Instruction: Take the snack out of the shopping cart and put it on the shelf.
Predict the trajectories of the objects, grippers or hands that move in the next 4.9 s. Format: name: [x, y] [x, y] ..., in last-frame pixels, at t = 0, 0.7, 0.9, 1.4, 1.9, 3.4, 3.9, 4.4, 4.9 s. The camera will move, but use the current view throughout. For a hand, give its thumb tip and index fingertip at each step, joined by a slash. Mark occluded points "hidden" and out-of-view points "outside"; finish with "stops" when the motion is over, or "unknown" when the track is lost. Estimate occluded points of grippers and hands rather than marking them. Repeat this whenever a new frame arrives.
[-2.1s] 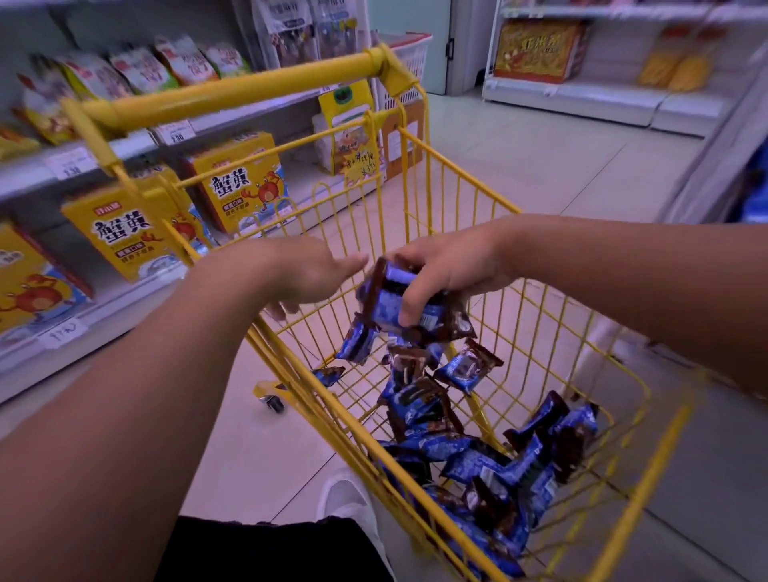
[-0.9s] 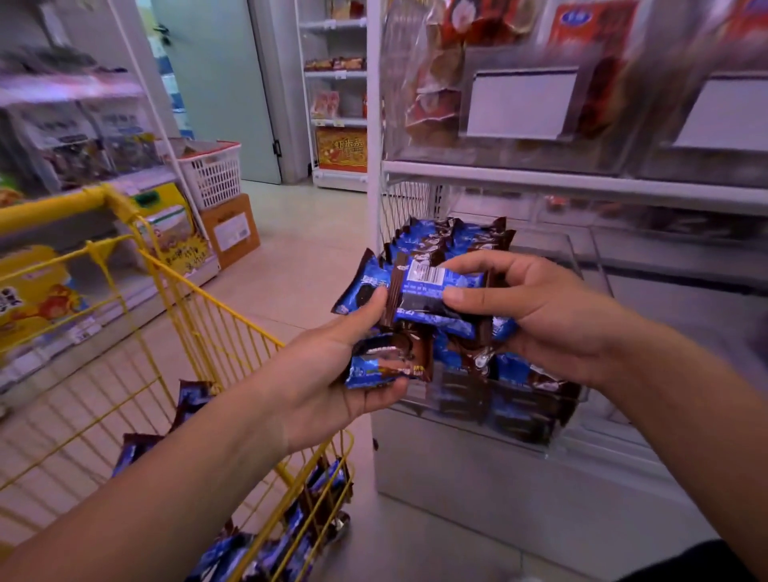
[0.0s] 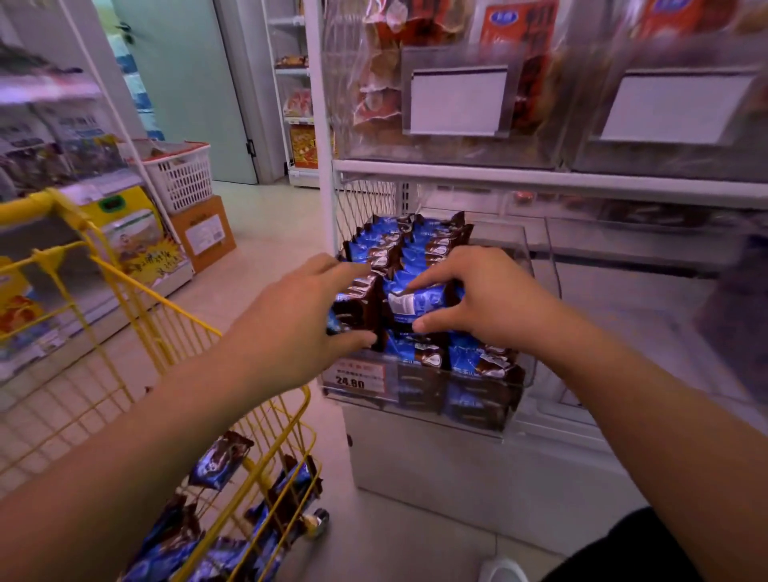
bunch of blue and brown snack packets: [402, 302] [417, 299] [425, 285] [413, 314] [409, 274] [462, 262] [500, 253] [503, 241] [517, 250]
left hand: [380, 333]/[371, 256] [399, 335]/[403, 262] [415, 294]/[413, 254] [413, 299]/[408, 276] [388, 270]/[385, 280] [426, 308]/[428, 243] [476, 243]/[486, 228] [528, 271]/[490, 218] [533, 228]/[510, 211]
right hand: [408, 326]/[404, 282] [436, 279]/[433, 273] [448, 272]/[437, 279] [428, 311]/[443, 310] [435, 264]/[433, 270] [523, 272]/[495, 213] [542, 247]/[548, 232] [540, 233]/[526, 244] [541, 219]/[537, 249]

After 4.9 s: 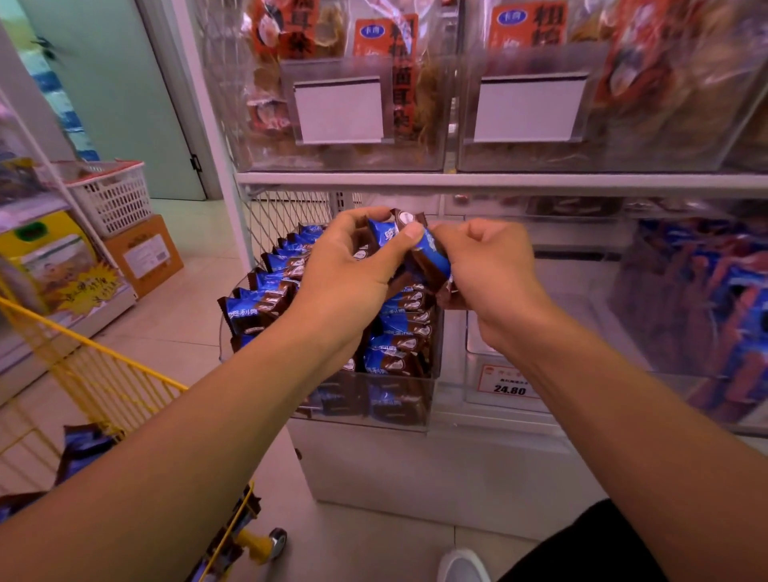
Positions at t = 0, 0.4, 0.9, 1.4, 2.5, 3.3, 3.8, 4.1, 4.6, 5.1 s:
bunch of blue and brown snack packets: [408, 250] [418, 238] [402, 245] [402, 235] hidden hidden hidden hidden hidden [386, 247]
bunch of blue and brown snack packets: hidden hidden hidden hidden outside outside [63, 571] [98, 579] outside [106, 369]
left hand: [412, 228]/[396, 213] [457, 254]/[406, 222] [402, 228]/[390, 204] [349, 284]/[337, 251] [15, 446]/[8, 457] outside outside outside outside [115, 356]/[193, 352]
right hand: [430, 219]/[430, 247] [445, 196]/[457, 232] [416, 251]/[403, 230] [408, 250]/[409, 211] unknown

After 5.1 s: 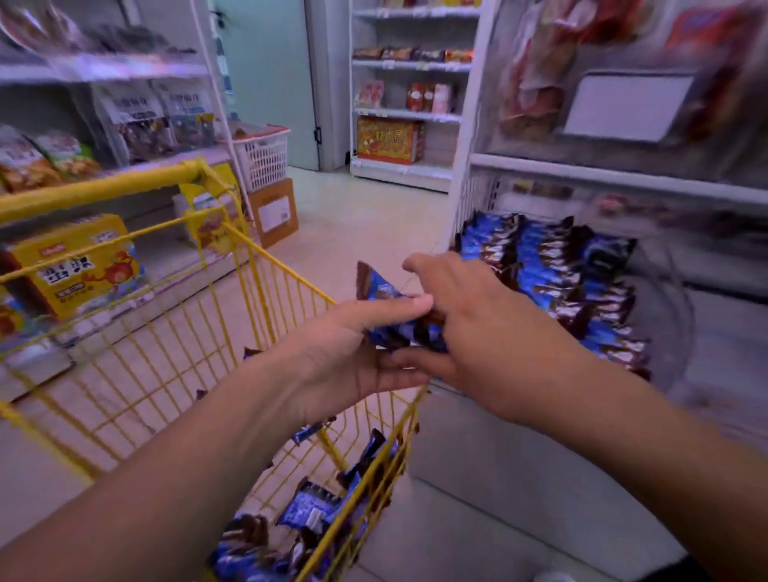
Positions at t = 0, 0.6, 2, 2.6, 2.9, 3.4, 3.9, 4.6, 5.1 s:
bunch of blue and brown snack packets: [396, 314] [445, 296] [429, 282] [437, 306] [511, 347] [667, 268] [600, 259] hidden hidden
bunch of blue and brown snack packets: [370, 462] [370, 462] [370, 462] [370, 462] [370, 462] [370, 462] [370, 462] [370, 462] [367, 491]
left hand: [420, 305]/[447, 316] [442, 341]/[448, 274] [450, 304]/[458, 280] [473, 319]/[483, 298] [528, 411]/[559, 355] [620, 207]/[613, 247] [597, 298]/[553, 259] [260, 402]/[225, 410] [249, 432]/[210, 437]
right hand: [391, 355]/[402, 268] [504, 265]/[475, 272] [453, 314]/[477, 213] [482, 304]/[454, 269] [513, 416]/[466, 282] [650, 282]/[627, 247] [578, 282]/[577, 228] [292, 462]/[272, 420] [384, 482]/[378, 461]

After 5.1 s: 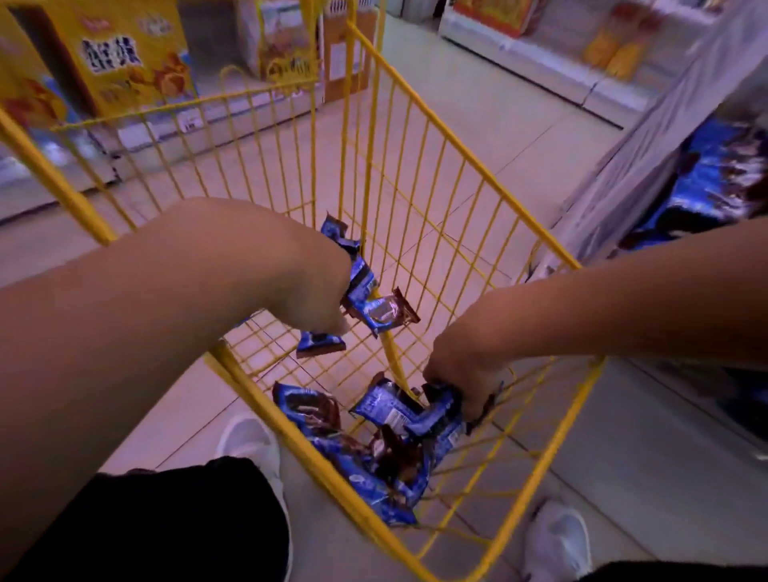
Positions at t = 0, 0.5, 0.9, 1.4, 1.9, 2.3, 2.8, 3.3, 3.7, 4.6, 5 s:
bunch of blue and brown snack packets: [446, 406] [450, 396] [439, 416] [529, 250] outside outside outside outside outside outside outside
left hand: [356, 318]/[308, 309] [359, 323]/[318, 312] [368, 320]/[320, 317] [590, 183]/[573, 296] outside outside outside outside outside outside outside
right hand: [472, 405]/[461, 378] [468, 417]/[433, 401] [422, 432]/[412, 417] [592, 201]/[572, 180] outside outside outside outside outside outside outside

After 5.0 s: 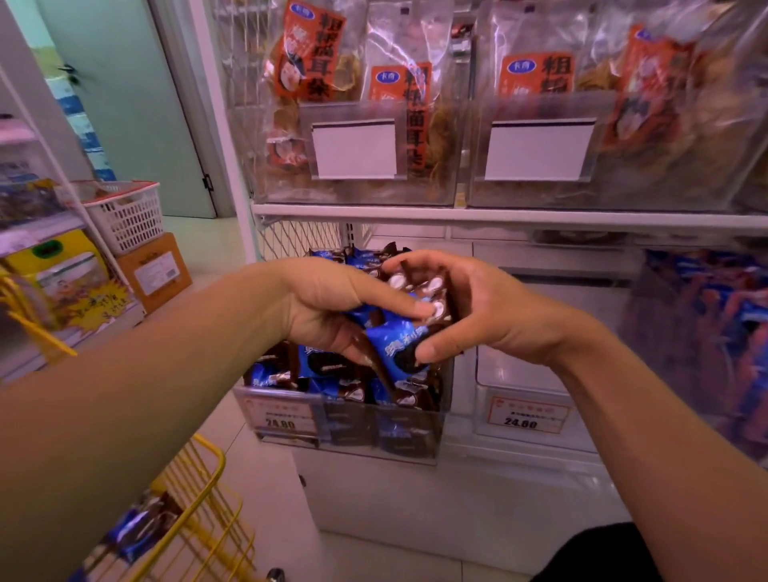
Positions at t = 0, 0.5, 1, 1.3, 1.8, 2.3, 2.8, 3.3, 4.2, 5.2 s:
bunch of blue and brown snack packets: [406, 326] [424, 279] [409, 310] [412, 319] [412, 319] hidden hidden hidden hidden hidden
bunch of blue and brown snack packets: hidden hidden hidden hidden hidden [100, 487] [100, 487] [95, 498] [51, 455] [293, 374]
left hand: [426, 323]/[426, 328] [369, 366]/[371, 273] [354, 366]/[360, 293] [399, 327]/[379, 264] [411, 337]/[404, 281] [274, 272]/[280, 268] outside outside outside [228, 395]/[267, 369]
right hand: [420, 353]/[388, 277] [410, 296]/[438, 251] [382, 309]/[399, 264] [421, 287]/[419, 285] [418, 293]/[419, 299] [382, 309]/[386, 271] outside/[31, 525] outside/[77, 536] outside [285, 342]/[285, 343]

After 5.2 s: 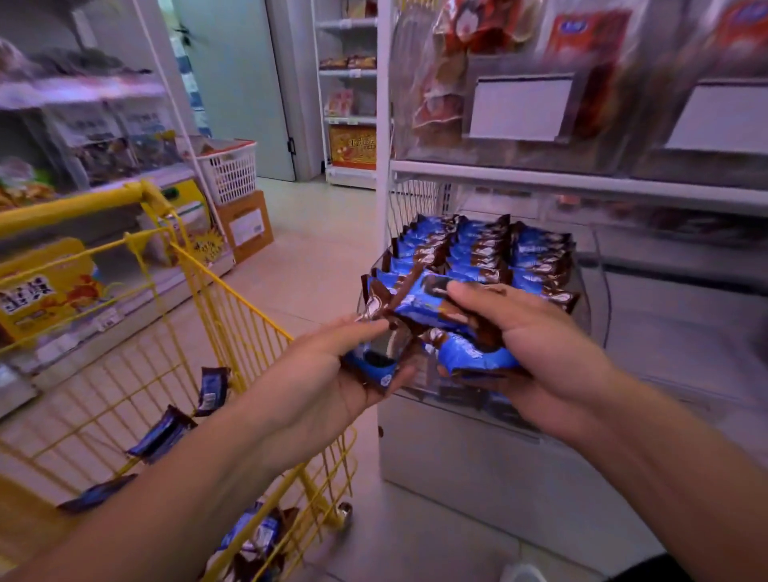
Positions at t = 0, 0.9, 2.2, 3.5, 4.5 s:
bunch of blue and brown snack packets: [426, 326] [393, 338] [580, 285] [543, 300] hidden
clear plastic snack bin with price tag: [474, 336] [474, 336] [474, 336] [474, 336] [483, 305]
left hand: [388, 332]/[406, 317] [385, 342]/[386, 282] [582, 271]/[598, 300] [532, 352]/[522, 231] [428, 317]/[433, 307]
right hand: [442, 292]/[433, 294] [407, 342]/[404, 315] [577, 324]/[578, 268] [530, 326]/[547, 241] [521, 319]/[516, 312]

